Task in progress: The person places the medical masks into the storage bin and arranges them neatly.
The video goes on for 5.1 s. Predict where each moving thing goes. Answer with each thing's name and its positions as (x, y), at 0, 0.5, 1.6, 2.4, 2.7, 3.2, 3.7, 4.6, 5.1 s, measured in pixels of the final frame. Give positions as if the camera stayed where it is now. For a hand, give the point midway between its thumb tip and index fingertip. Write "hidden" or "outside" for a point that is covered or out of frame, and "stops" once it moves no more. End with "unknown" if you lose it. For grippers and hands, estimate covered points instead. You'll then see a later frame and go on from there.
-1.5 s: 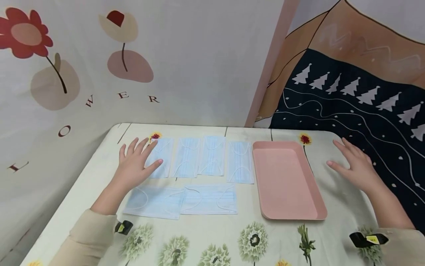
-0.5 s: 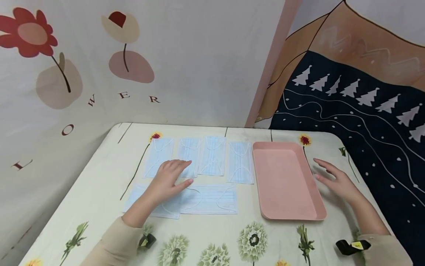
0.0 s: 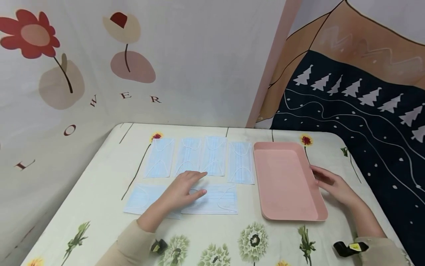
light blue medical mask: (211, 200) (211, 200) (211, 200) (210, 203) (212, 204) (221, 193) (235, 183) (265, 175) (277, 174)
left hand: (201, 183) (208, 194) (212, 190) (210, 193) (211, 190) (218, 182) (228, 174) (257, 168) (268, 167)

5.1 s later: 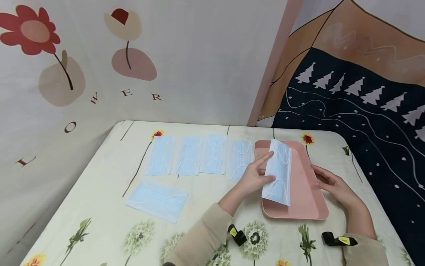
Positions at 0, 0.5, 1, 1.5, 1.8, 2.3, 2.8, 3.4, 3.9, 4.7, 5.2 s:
light blue medical mask: (278, 173) (282, 173) (285, 174) (288, 176) (290, 178) stops
left hand: (269, 166) (274, 165) (277, 166) (278, 169) (279, 172) (280, 177) (279, 177) (281, 172) (275, 173) (233, 185) (199, 186)

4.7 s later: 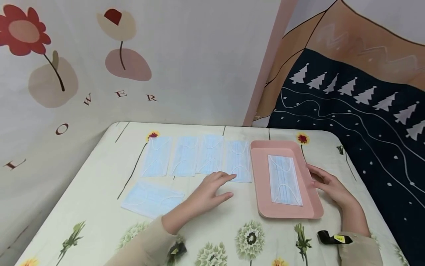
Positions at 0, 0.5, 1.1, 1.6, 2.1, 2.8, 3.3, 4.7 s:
light blue medical mask: (153, 202) (153, 202) (153, 202) (154, 204) (154, 203) (152, 211) (157, 208) (194, 181)
left hand: (229, 186) (194, 187) (169, 196) (162, 197) (163, 196) (166, 194) (167, 189) (188, 168)

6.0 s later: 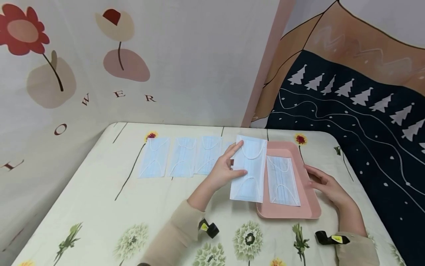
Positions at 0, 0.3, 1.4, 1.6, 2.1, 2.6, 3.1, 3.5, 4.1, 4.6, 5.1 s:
light blue medical mask: (249, 169) (260, 170) (287, 179) (287, 179) (286, 180) (285, 181) stops
left hand: (240, 156) (250, 156) (279, 165) (279, 166) (276, 168) (274, 169) (273, 171) (273, 171) (274, 165) (258, 156) (239, 151)

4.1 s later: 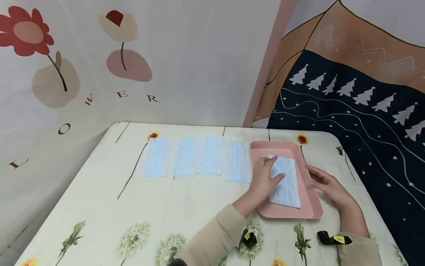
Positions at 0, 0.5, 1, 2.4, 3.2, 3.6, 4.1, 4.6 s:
light blue medical mask: (238, 161) (238, 161) (238, 161) (237, 162) (237, 162) (237, 161) (237, 162) (230, 156)
left hand: (276, 165) (259, 155) (240, 151) (226, 158) (229, 160) (228, 159) (228, 159) (225, 151)

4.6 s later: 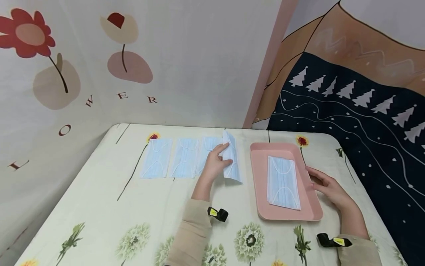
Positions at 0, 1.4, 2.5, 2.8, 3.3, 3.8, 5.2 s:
light blue medical mask: (231, 157) (249, 151) (286, 174) (289, 177) (290, 178) (287, 181) (285, 183)
left hand: (225, 152) (241, 148) (282, 166) (286, 169) (284, 172) (279, 174) (278, 178)

